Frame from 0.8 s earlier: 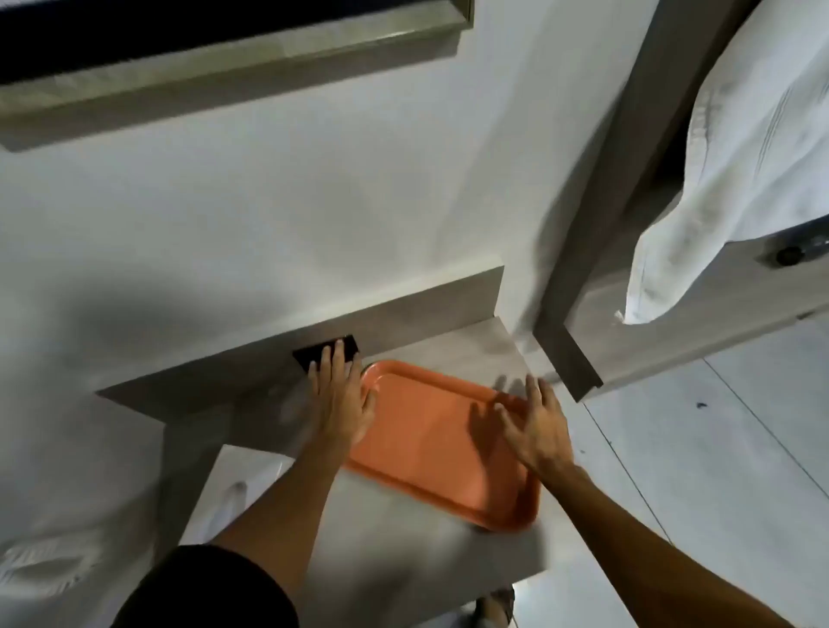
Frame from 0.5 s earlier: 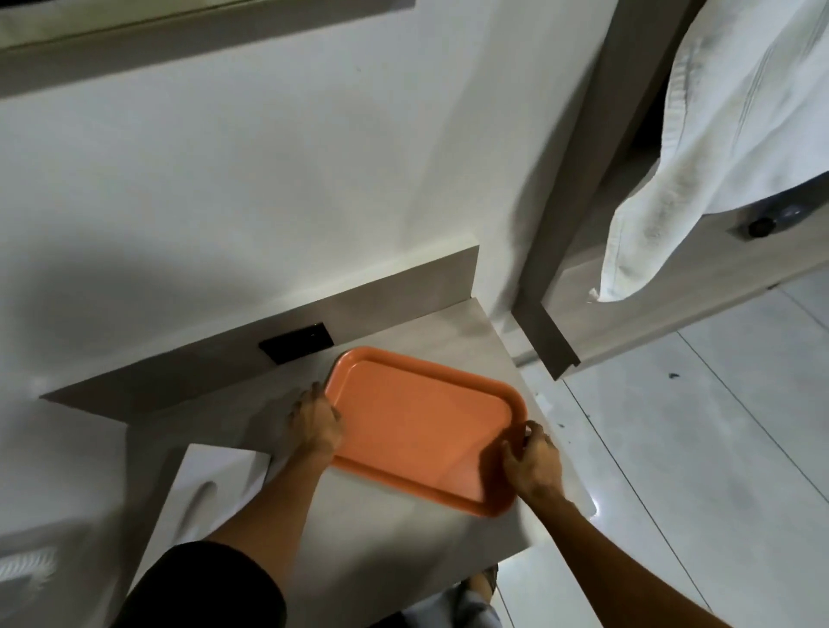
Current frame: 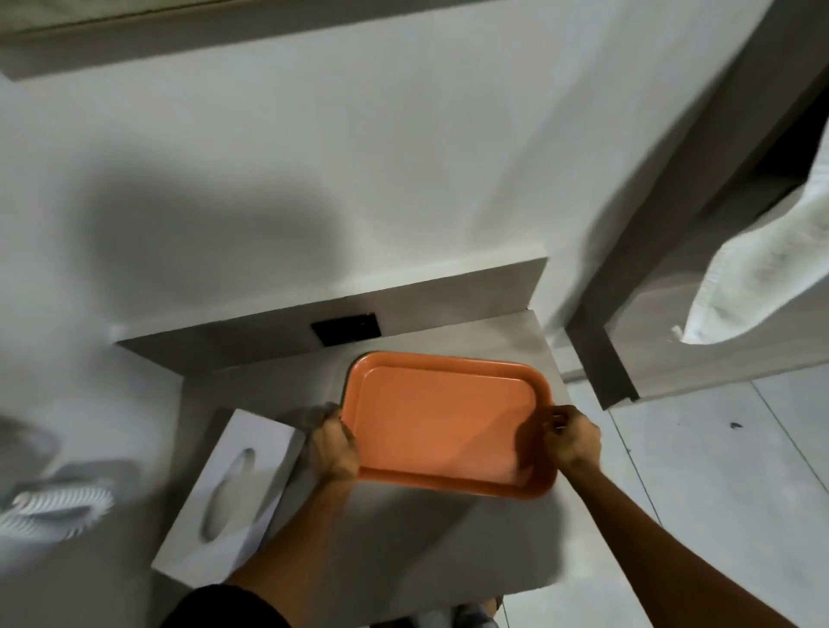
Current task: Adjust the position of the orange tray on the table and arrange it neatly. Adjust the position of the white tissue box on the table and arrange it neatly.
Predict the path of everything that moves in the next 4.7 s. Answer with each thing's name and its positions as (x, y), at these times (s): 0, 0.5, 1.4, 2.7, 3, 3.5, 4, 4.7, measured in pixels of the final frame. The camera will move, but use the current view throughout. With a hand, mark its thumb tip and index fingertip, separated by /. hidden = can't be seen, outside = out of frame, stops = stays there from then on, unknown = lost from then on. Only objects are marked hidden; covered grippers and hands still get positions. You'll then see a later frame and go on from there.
orange plastic tray: (447, 423) (431, 408) (430, 406) (420, 389) stops
white tissue box: (231, 496) (231, 496) (231, 496) (231, 496) (224, 494) (197, 450) (198, 421) (192, 428)
left hand: (340, 418)/(342, 419) (332, 444)/(326, 434) (418, 519)/(394, 469) (244, 507)/(204, 476) (250, 545)/(181, 498) (240, 477)/(157, 475) (239, 451)/(160, 447) (236, 492)/(198, 477)
right hand: (550, 427)/(553, 418) (526, 379)/(525, 377) (486, 502)/(477, 456) (316, 529)/(304, 482) (295, 546)/(293, 487) (294, 547)/(292, 486) (294, 545)/(290, 485) (246, 466)/(237, 426)

